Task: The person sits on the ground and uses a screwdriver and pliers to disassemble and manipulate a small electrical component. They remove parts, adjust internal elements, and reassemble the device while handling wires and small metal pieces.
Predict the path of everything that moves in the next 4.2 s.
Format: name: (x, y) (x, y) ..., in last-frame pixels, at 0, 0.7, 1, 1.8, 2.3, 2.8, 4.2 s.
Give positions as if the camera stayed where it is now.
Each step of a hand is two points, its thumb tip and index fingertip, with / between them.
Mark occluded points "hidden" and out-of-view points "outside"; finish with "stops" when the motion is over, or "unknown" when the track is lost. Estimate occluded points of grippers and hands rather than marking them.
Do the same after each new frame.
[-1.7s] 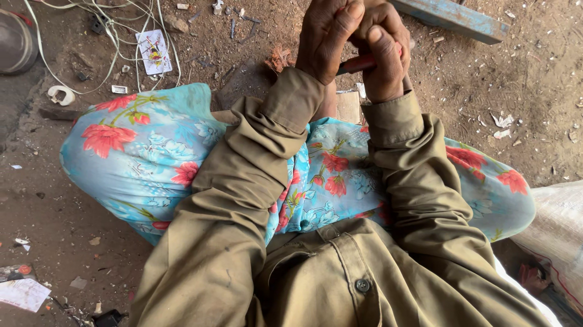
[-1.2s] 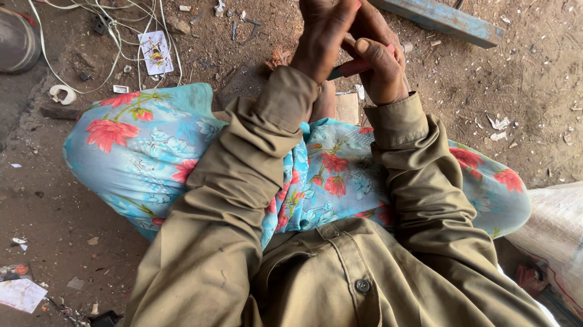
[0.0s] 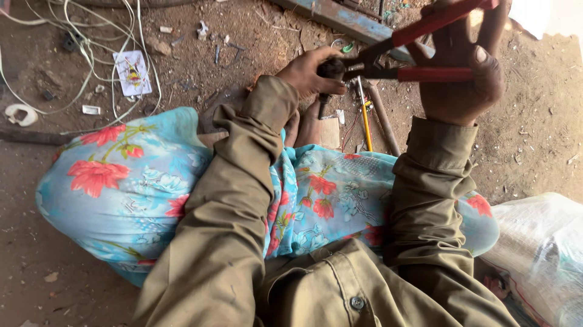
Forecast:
red-handled pliers: (410, 56) (439, 66) (441, 67) (432, 74) (434, 90) (430, 87) (446, 91)
small dark cylindrical electrical component: (331, 73) (318, 72) (319, 73) (325, 80) (328, 88) (323, 83) (327, 80)
left hand: (342, 93)/(341, 61) (312, 41)/(322, 75) (315, 41)/(325, 74) (321, 49)/(322, 79) (325, 59)/(323, 90) (313, 56)/(323, 79) (339, 63)/(329, 66)
right hand: (484, 59)/outside (559, 76)/(563, 33) (554, 79)/(562, 37) (546, 86)/(543, 50) (566, 88)/(507, 81) (556, 77)/(505, 88) (566, 75)/(528, 68)

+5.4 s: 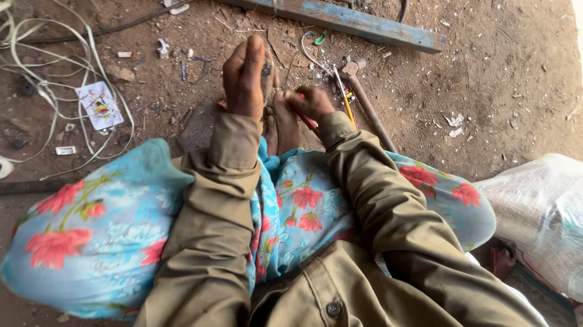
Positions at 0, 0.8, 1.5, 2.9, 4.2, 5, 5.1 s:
red-handled pliers: (308, 120) (310, 132) stops
long yellow screwdriver: (346, 102) (366, 25) (366, 105) (357, 115) (377, 128) (371, 142) (362, 140)
small dark cylindrical electrical component: (266, 77) (250, 68) (244, 61) (240, 61) (251, 64) (258, 67) (255, 67)
left hand: (254, 42)/(265, 67) (226, 34)/(258, 55) (218, 31)/(254, 51) (194, 50)/(250, 59) (205, 39)/(258, 57) (228, 45)/(263, 82) (218, 47)/(257, 80)
right hand: (282, 86)/(292, 87) (355, 30)/(355, 30) (318, 100)/(318, 84) (312, 110)/(313, 91) (324, 118)/(324, 101) (316, 117)/(316, 106) (312, 114)/(312, 106)

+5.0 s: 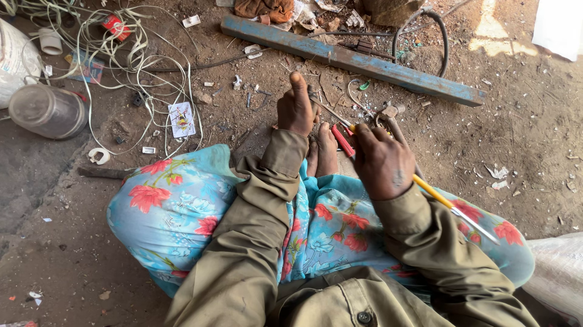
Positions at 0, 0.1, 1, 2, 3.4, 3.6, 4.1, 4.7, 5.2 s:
long yellow screwdriver: (401, 169) (393, 169) (458, 112) (381, 151) (379, 155) (379, 155) (405, 170) (381, 162) (409, 170)
left hand: (292, 79)/(312, 111) (284, 80)/(308, 109) (290, 73)/(322, 96) (295, 84)/(317, 90) (292, 84)/(316, 96) (293, 82)/(315, 95) (294, 83)/(313, 100) stops
right hand: (353, 136)/(354, 128) (350, 135)/(350, 129) (476, 96)/(468, 96) (352, 131)/(353, 144) (348, 134)/(346, 139) (346, 133)/(347, 136) (343, 137)/(351, 138) (347, 137)/(345, 142) (344, 139)/(352, 141)

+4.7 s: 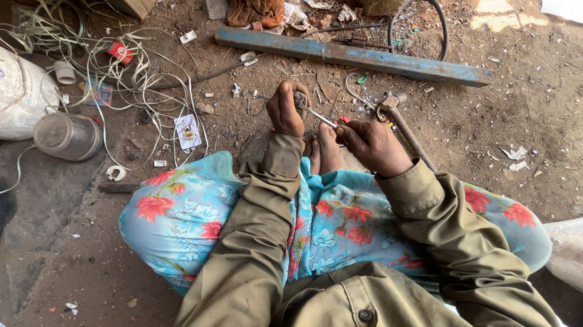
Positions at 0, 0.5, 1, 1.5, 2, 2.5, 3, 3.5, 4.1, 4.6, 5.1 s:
long yellow screwdriver: (378, 153) (405, 158) (412, 146) (405, 149) (410, 151) (400, 136) (387, 128) (409, 135) (424, 152) (409, 162) (428, 139)
small dark cylindrical electrical component: (300, 101) (301, 104) (302, 102) (301, 100) (306, 103) (312, 98) (338, 106) (316, 97) (318, 106) (315, 103) (298, 99)
left hand: (282, 85)/(304, 95) (284, 87)/(305, 98) (284, 83)/(309, 97) (282, 80)/(307, 92) (289, 84)/(311, 98) (295, 81)/(317, 88) (354, 113)/(344, 90) (330, 93)/(323, 82) (324, 99)/(324, 83) (315, 99)/(319, 78) (312, 101)/(280, 59)
right hand: (341, 131)/(341, 136) (336, 133)/(345, 134) (342, 129)/(348, 121) (342, 129)/(348, 121) (347, 131)/(347, 123) (357, 109)/(361, 108) (348, 116)/(358, 103) (362, 112)/(370, 108) (353, 123)/(363, 126) (339, 124)/(353, 129) (383, 91)/(391, 105)

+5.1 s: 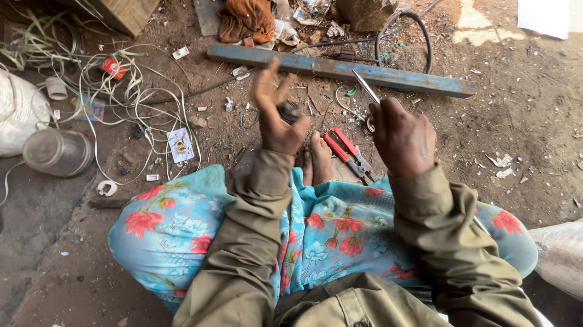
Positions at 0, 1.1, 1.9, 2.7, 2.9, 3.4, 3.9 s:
long yellow screwdriver: (414, 151) (404, 159) (375, 125) (405, 158) (409, 161) (417, 164) (418, 190)
small dark cylindrical electrical component: (288, 114) (304, 117) (353, 119) (298, 133) (297, 133) (298, 139) (305, 137)
left hand: (302, 115)/(270, 75) (298, 96)/(310, 102) (339, 124)/(344, 109) (302, 102)/(302, 118) (301, 102)/(298, 119) (304, 109)/(296, 122) (306, 109)/(298, 119)
right hand: (370, 105)/(379, 118) (344, 135)/(351, 135) (333, 120)/(354, 116) (340, 149)/(335, 135) (340, 150)/(339, 136) (343, 153)/(344, 145) (342, 154)/(346, 153)

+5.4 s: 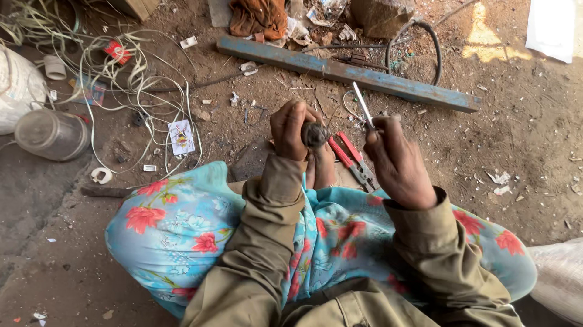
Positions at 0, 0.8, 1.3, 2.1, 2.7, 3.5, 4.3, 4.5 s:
long yellow screwdriver: (394, 165) (425, 176) (438, 180) (404, 171) (448, 183) (453, 193) (399, 175) (398, 167)
small dark cylindrical electrical component: (313, 135) (301, 145) (310, 149) (326, 147) (313, 152) (321, 155) (335, 147) (351, 145)
left hand: (301, 107)/(308, 120) (298, 115)/(291, 129) (310, 116)/(301, 130) (314, 119)/(310, 126) (310, 118)/(309, 121) (323, 125)/(325, 120) (318, 125)/(314, 108) (332, 131)/(342, 118)
right hand: (372, 138)/(372, 131) (360, 161)/(352, 149) (362, 166)/(357, 153) (360, 150)/(352, 136) (371, 168)/(362, 152) (378, 171)/(363, 156) (348, 160)/(359, 133) (352, 154)/(362, 137)

